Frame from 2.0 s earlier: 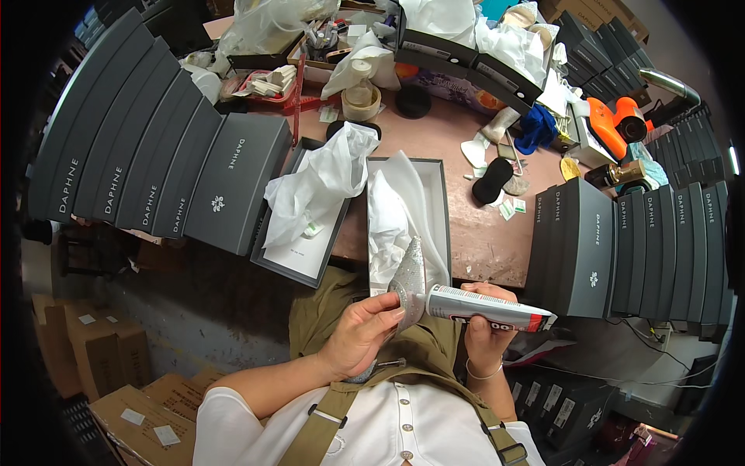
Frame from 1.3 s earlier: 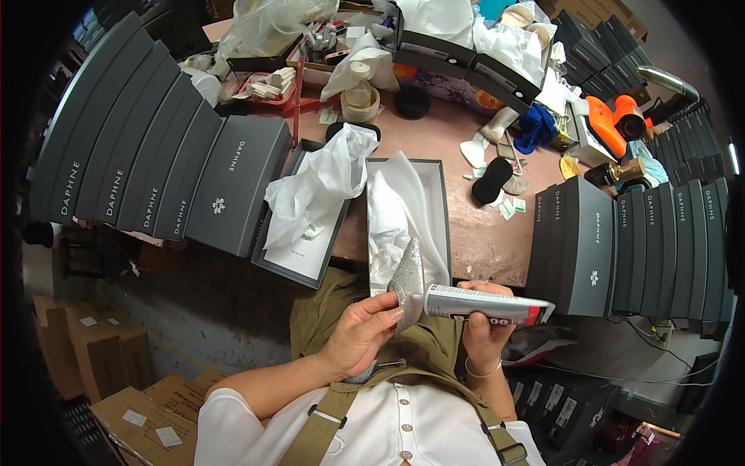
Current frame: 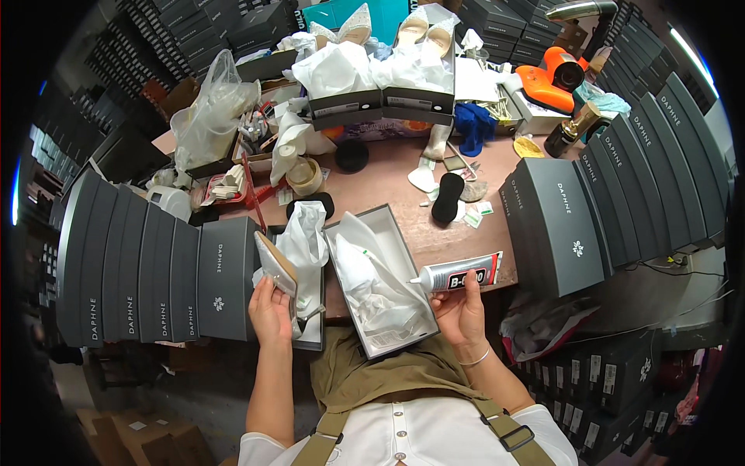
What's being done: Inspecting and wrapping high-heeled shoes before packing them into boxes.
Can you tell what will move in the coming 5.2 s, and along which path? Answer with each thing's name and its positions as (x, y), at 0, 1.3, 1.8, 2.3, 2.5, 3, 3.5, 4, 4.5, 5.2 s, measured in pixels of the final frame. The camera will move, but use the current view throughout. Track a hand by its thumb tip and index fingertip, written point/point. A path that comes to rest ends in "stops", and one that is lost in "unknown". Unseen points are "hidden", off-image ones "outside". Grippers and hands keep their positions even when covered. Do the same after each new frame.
silver glitter high-heeled shoe: (277, 268) (302, 281) stops
B-6000 glue tube: (462, 275) (460, 286) (455, 292) (469, 288) (459, 286) (456, 288) (437, 266) (478, 175) (478, 143) (480, 143)
left hand: (266, 281)/(267, 275) (394, 297)/(394, 290) (385, 299)/(385, 295) (351, 289)/(359, 283) (357, 297)/(363, 287) (384, 306)/(385, 304) (443, 276)/(422, 228) (446, 232)/(425, 190) (396, 256)/(390, 234) (384, 262)/(383, 253)
right hand: (474, 270)/(453, 274) (468, 285)/(448, 280) (458, 293)/(440, 288) (483, 288)/(458, 290) (478, 281)/(453, 287) (475, 282)/(450, 288) (449, 289)/(425, 295) (466, 190)/(481, 172) (466, 149)/(485, 145) (471, 156)/(491, 148)

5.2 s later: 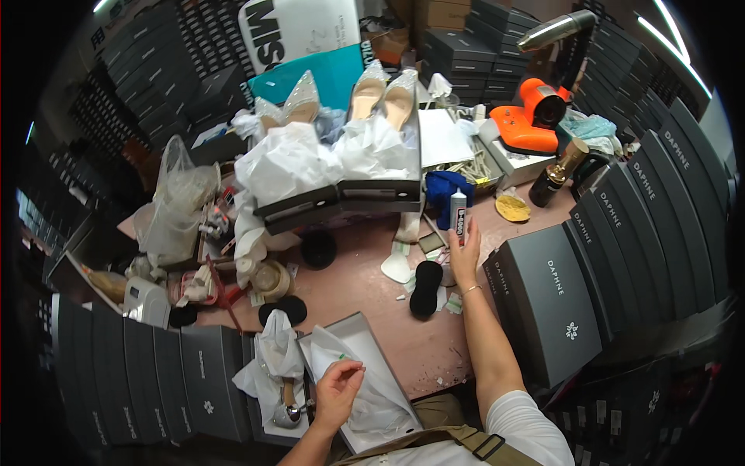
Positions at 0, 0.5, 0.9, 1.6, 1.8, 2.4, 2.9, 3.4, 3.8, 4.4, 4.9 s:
silver glitter high-heeled shoe: (367, 398) (367, 398) (367, 398) (367, 398) (367, 398) (367, 398) (367, 398) (354, 374) (355, 375) (281, 418) (308, 442)
white fabric shoe bag: (367, 390) (367, 390) (367, 390) (367, 390) (367, 390) (367, 390) (367, 390) (348, 365) (348, 369) (270, 436) outside
left hand: (360, 376)/(359, 366) (292, 459)/(295, 463) (285, 460)/(286, 453) (240, 407)/(247, 396) (241, 414)/(250, 405) (230, 446)/(241, 452) (324, 463)/(357, 443) (347, 436)/(345, 436) (320, 450)/(316, 450) (249, 410)/(258, 385) (244, 417)/(260, 399)
right hand: (450, 233)/(472, 219) (434, 370)/(429, 357) (376, 403)/(367, 390) (381, 418)/(374, 404) (376, 418)/(370, 405) (390, 413)/(387, 412) (336, 438)/(326, 405) (365, 391)/(369, 366) (363, 389)/(372, 380) (317, 410)/(297, 402) (369, 439)/(351, 414)

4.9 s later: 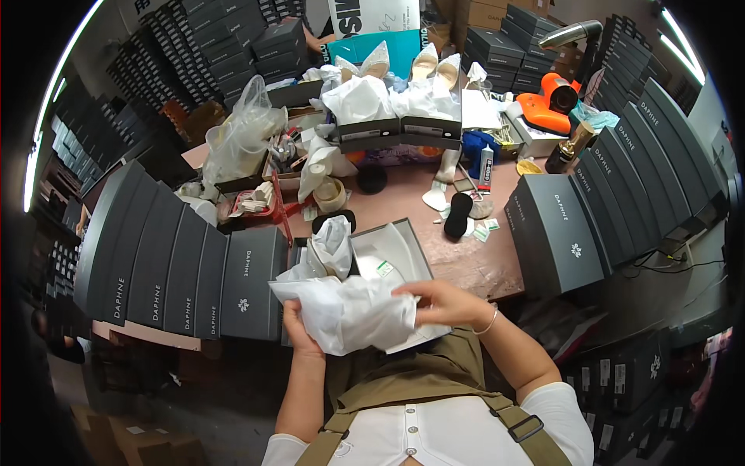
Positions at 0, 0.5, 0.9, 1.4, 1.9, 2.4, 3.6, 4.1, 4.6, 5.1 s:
silver glitter high-heeled shoe: (355, 312) (407, 314) (483, 249) (384, 299) (381, 323) (390, 337) (365, 313) (367, 340) (370, 347) (375, 334)
white fabric shoe bag: (347, 312) (362, 315) (392, 257) (388, 250) stops
translucent white wrapping sheet: hidden hidden (463, 215) (374, 274) (371, 288) (379, 269) (379, 286) stops
left hand: (289, 299)/(308, 284) (283, 326)/(285, 316) (409, 324)/(394, 307) (355, 300)/(389, 287) (362, 298)/(392, 297) (366, 307)/(409, 312) (336, 318)/(368, 300) (318, 295)/(351, 299) (326, 303)/(363, 304) (322, 279)/(367, 272)
right hand: (414, 308)/(400, 285) (451, 310)/(447, 272) (504, 275)/(508, 259) (390, 313)/(393, 303) (393, 283)/(382, 252) (426, 215)/(422, 215) (345, 321)/(355, 306) (337, 353)/(350, 333) (379, 387)/(366, 351) (396, 323)/(393, 294)

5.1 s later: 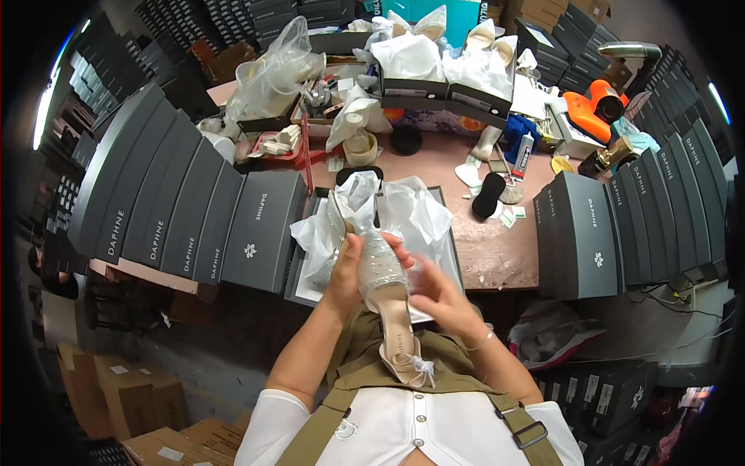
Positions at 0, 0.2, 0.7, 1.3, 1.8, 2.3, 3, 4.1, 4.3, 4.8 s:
silver glitter high-heeled shoe: (340, 221) (340, 221) (340, 221) (340, 221) (340, 221) (340, 240) (348, 258) (372, 286) (366, 292) (368, 278)
silver glitter high-heeled shoe: (391, 303) (404, 288) (384, 321) (380, 320) (383, 305) (424, 246) (409, 245) (441, 292) (442, 299) (425, 284)
left hand: (345, 235)/(393, 235) (364, 267)/(378, 233) (376, 325)/(384, 298) (368, 329)/(371, 293) (357, 319)/(360, 281) (335, 275)/(327, 261) (349, 280)/(343, 276) (367, 320)/(355, 285) (361, 323)/(348, 288) (359, 314)/(353, 287)
right hand: (414, 294)/(416, 263) (410, 286)/(407, 266) (419, 294)/(414, 252) (420, 313)/(411, 279) (417, 310)/(415, 268) (420, 263)/(420, 247) (412, 265)/(413, 248) (441, 303)/(440, 278) (443, 306)/(447, 278) (437, 298)/(431, 280)

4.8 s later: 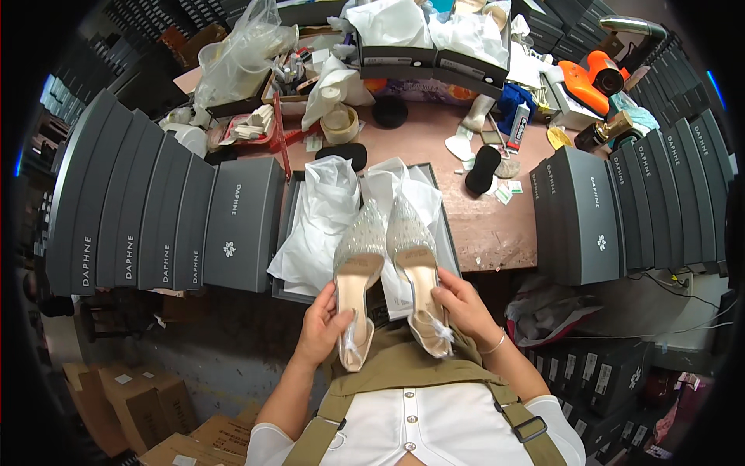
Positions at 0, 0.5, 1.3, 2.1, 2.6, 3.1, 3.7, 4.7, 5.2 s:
silver glitter high-heeled shoe: (355, 277) (359, 264) (376, 281) (373, 280) (343, 270) (309, 246) (307, 224) (292, 245) (339, 200)
silver glitter high-heeled shoe: (418, 270) (414, 257) (445, 272) (437, 269) (492, 235) (468, 231) (469, 216) stops
black oval sponge: (482, 170) (482, 170) (482, 170) (482, 170) (482, 170) (482, 170) (501, 157) (365, 300) (509, 203)
left hand: (349, 311)/(340, 280) (348, 291)/(342, 263) (382, 299)/(408, 297) (372, 288)/(396, 281) (345, 278)/(371, 262) (295, 245)/(336, 235) (327, 230)/(326, 203) (287, 248)/(306, 216) (332, 194)/(359, 185)
right hand: (432, 289)/(424, 268) (429, 282)/(425, 252) (439, 283)/(416, 292) (432, 267)/(405, 272) (491, 232)/(466, 221) (467, 200)/(470, 190) (504, 161)/(505, 146) (393, 317)/(366, 293) (474, 181)/(475, 174)

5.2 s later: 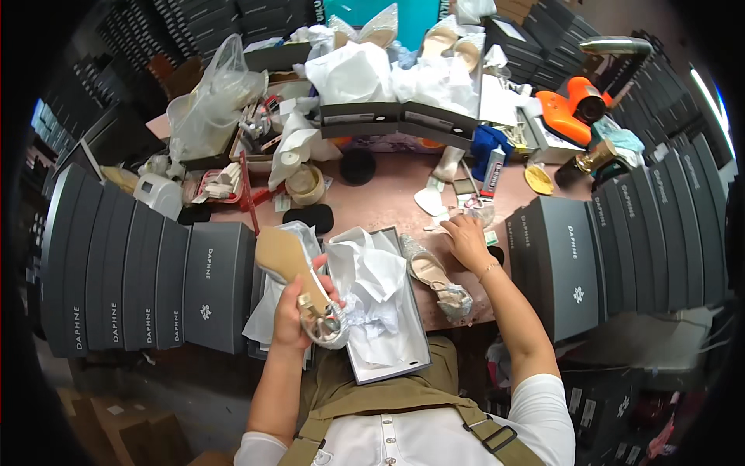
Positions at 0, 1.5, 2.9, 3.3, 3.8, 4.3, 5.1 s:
silver glitter high-heeled shoe: (300, 280) (258, 304) stops
silver glitter high-heeled shoe: (433, 277) (438, 276) hidden (365, 302) stops
translucent white wrapping sheet: (370, 317) (362, 320) (371, 321) (377, 340) (290, 298) (340, 311) (299, 345)
translucent white wrapping sheet: hidden hidden (324, 316) (406, 336) (456, 218) (466, 254) (466, 254)
left hand: (293, 274)/(322, 259) (354, 346)/(345, 311) (346, 314)/(328, 296) (336, 332)/(339, 326) (266, 304)/(269, 296) (286, 304)/(312, 285) (295, 356)/(277, 324)
right hand: (447, 236)/(448, 228) (452, 327)/(461, 303) (420, 349)/(426, 308) (424, 309)/(416, 313) (477, 200)/(483, 194) (355, 340)/(358, 328) (343, 404)/(332, 397)

